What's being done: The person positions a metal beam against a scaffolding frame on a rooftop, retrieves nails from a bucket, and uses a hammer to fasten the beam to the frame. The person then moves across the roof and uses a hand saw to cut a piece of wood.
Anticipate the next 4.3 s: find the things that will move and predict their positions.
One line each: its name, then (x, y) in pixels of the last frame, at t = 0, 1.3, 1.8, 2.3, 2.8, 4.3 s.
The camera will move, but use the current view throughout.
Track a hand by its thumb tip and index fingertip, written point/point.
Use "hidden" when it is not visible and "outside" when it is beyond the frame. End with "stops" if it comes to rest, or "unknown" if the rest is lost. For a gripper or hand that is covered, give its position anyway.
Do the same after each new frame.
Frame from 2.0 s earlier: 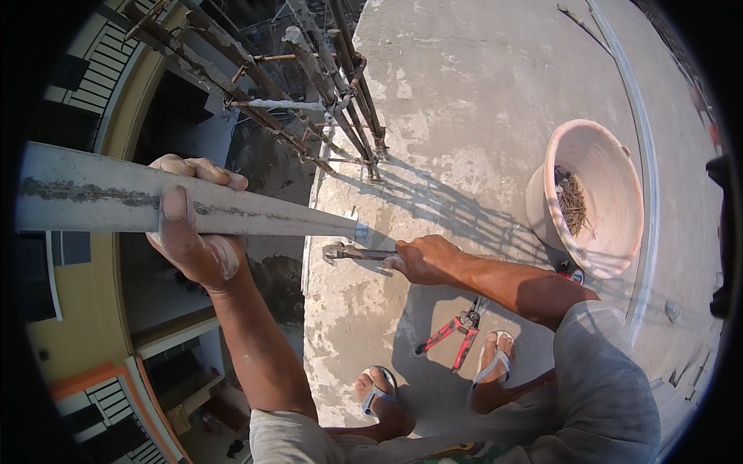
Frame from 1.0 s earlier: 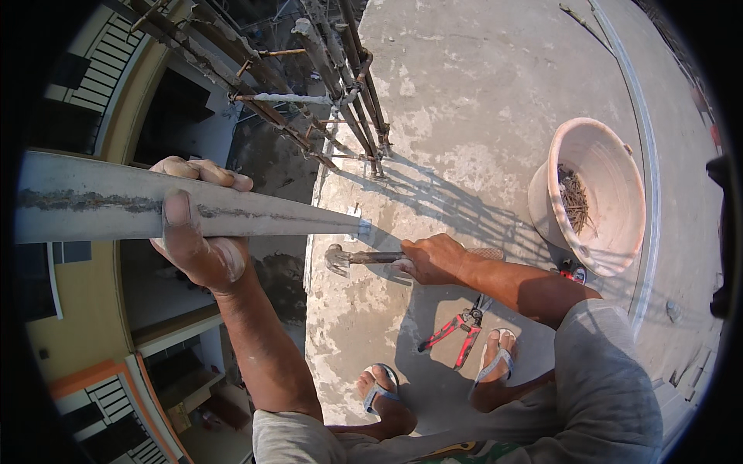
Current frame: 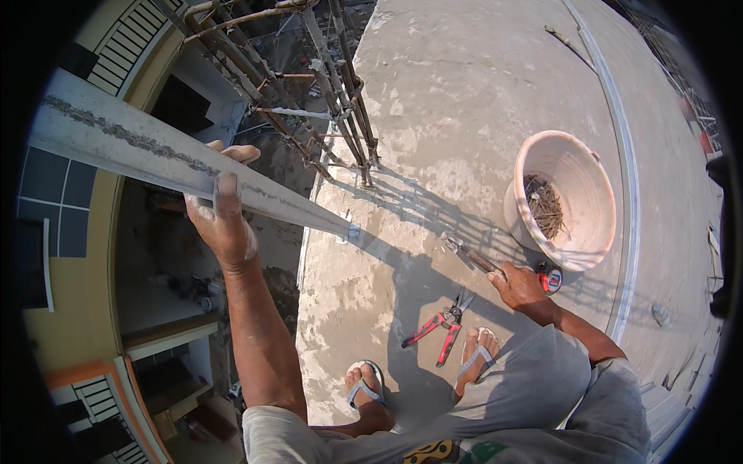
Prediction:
claw hammer: (476, 259) (504, 281) stops
left hand: (227, 172)/(214, 145) (167, 132)/(148, 112) (182, 125)/(162, 105) (178, 142)/(163, 123) (145, 157)/(143, 121) (116, 188)/(134, 134)
right hand: (491, 278)/(503, 277) (515, 307)/(525, 299) (514, 306)/(524, 296) (509, 305)/(521, 291) stops

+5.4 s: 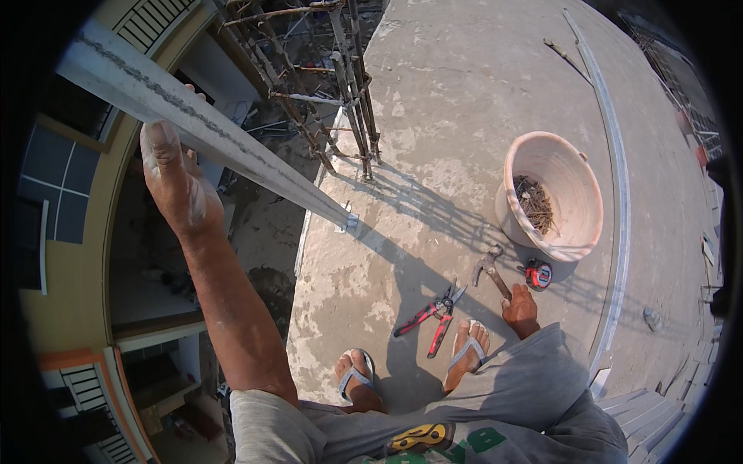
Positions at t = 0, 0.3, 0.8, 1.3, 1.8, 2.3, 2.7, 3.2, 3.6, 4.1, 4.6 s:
left hand: (151, 136)/(160, 99) (133, 144)/(151, 108) (206, 129)/(216, 90) (304, 182)/(276, 151) (314, 176)/(279, 149) (322, 180)/(293, 161) (325, 195)/(299, 183) (320, 213)/(304, 203) (328, 216)/(311, 206) (336, 223)/(317, 214) (341, 229)/(324, 219)
right hand: (504, 304)/(517, 285) (504, 302)/(515, 284) (498, 264)/(506, 251) (324, 169)/(326, 158) (301, 150)/(305, 150) (428, 139)/(428, 132) (541, 155)/(540, 150) (550, 190)/(555, 191) (538, 214)/(536, 210) (525, 217)/(524, 214) (519, 210)/(522, 210)

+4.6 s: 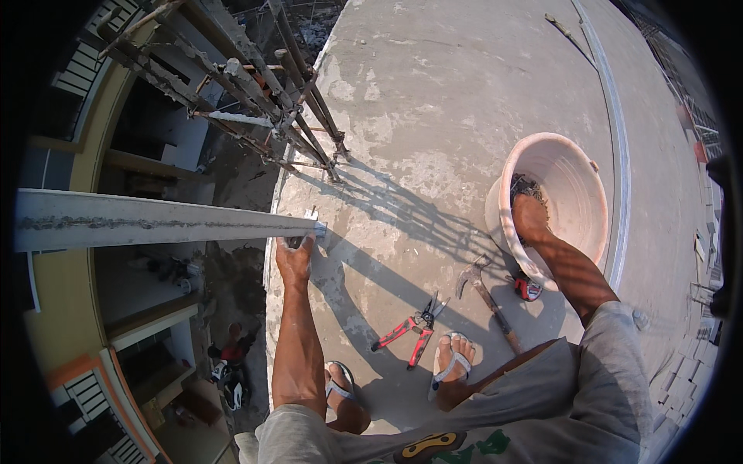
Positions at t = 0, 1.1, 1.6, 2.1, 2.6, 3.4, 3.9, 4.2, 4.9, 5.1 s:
small bunch of nails: hidden (571, 152) (343, 230) (322, 227) (323, 225) (322, 231) (322, 231) (323, 236) (339, 241) hidden
left hand: (310, 235)/(291, 223) (318, 234)/(295, 223) (320, 233)/(298, 225) (322, 234)/(300, 227) (324, 232)/(299, 226) (323, 248)/(312, 239) (329, 243)/(319, 230) (326, 244)/(319, 237) (324, 241)/(333, 242) (293, 244)/(281, 236)
right hand: (512, 210)/(514, 210) (561, 164)/(556, 138) (344, 226)/(342, 230) (320, 220)/(320, 225) (322, 224)/(328, 225) (318, 230)/(332, 229) (319, 229)/(334, 225) (319, 235)/(336, 231) (341, 239)/(351, 237) (350, 233)/(360, 234)

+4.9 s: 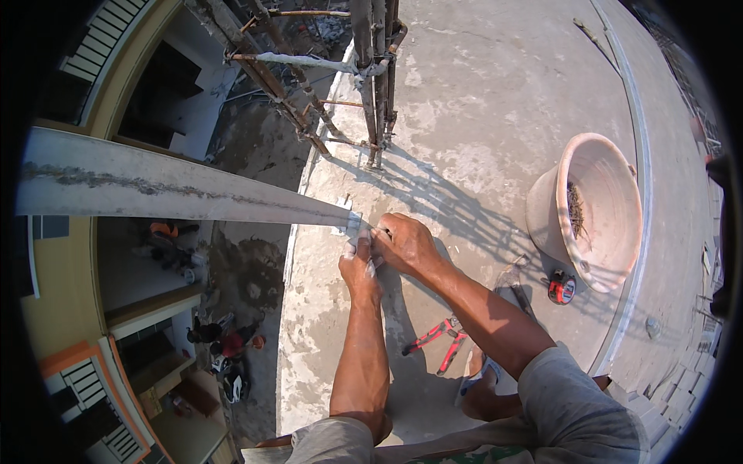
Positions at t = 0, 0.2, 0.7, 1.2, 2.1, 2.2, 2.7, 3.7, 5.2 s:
claw hammer: (521, 299) (521, 299) (521, 299) (521, 299) (525, 300) (524, 301) (569, 321) (651, 447) hidden
left hand: (356, 234)/(364, 236) (320, 236)/(305, 226) (301, 232)/(265, 183) (311, 235)/(295, 222) (297, 252)/(298, 248) (306, 254)/(309, 252) (389, 294)/(387, 294) unknown
right hand: (377, 232)/(387, 231) (387, 226)/(398, 227) (400, 236)/(407, 236) (399, 246)/(409, 244) (525, 327)/(532, 318) (522, 328)/(531, 317) (555, 332)/(564, 320) outside unknown

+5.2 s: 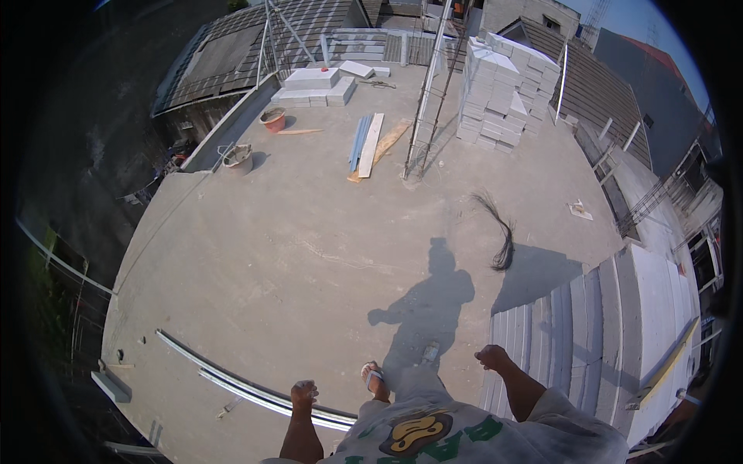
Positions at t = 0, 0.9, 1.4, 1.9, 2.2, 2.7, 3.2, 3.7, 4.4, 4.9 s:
pale wooden plank: (371, 145) (371, 145) (371, 145) (371, 145) (370, 151) (368, 110) (314, 115) (241, 137) (240, 139) (225, 142)
left hand: (312, 384)/(314, 385) (283, 253)/(285, 260) (281, 137)/(281, 144) (306, 185)/(306, 191) (317, 170)/(319, 176) (329, 136)/(321, 138) (311, 99)/(307, 90) (225, 126)/(223, 131) (229, 119)/(228, 123) (206, 142)/(202, 152)
right hand: (475, 358)/(482, 362) (391, 171)/(396, 177) (386, 190)/(389, 197) (369, 177)/(377, 181) (363, 184)/(370, 190) (366, 117)/(368, 122) (317, 90)/(317, 103) (292, 115)/(298, 121) (313, 126)/(320, 130) (310, 118)/(316, 120)

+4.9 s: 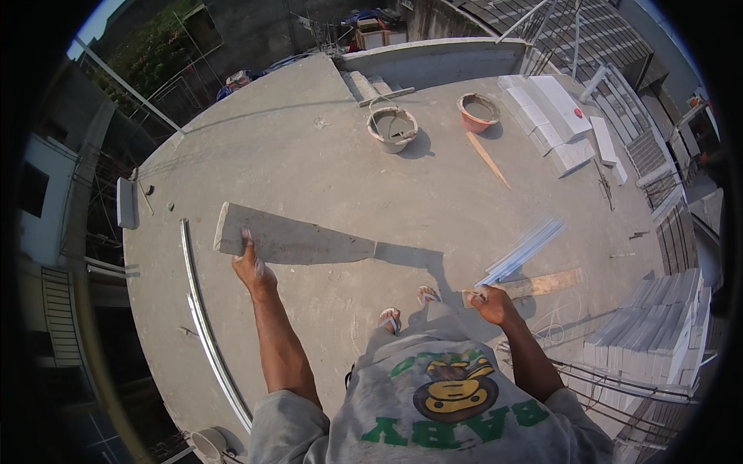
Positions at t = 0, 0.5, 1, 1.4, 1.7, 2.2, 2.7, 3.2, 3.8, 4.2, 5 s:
pale wooden plank: (293, 239) (289, 378) outside outside outside outside (253, 455) (296, 434) (364, 392) (342, 385) (205, 433)
machete: hidden (187, 334) (187, 334) (187, 334) (187, 334) (187, 334) (187, 334) (187, 334) (193, 337) (171, 338) (131, 452)
left hand: (245, 234)/(246, 225) (248, 426)/(236, 417) outside outside outside outside outside outside (193, 460)/outside (199, 457)/outside (185, 440)/(196, 445)
right hand: (468, 297)/(476, 293) (429, 269)/(431, 258) (396, 326)/(395, 312) (355, 372)/(355, 357) (348, 322)/(360, 312) (233, 316)/(239, 307) (187, 322)/(193, 312) (187, 313)/(188, 307) (191, 326)/(191, 331) (165, 317)/(165, 320) (127, 401)/(131, 405)

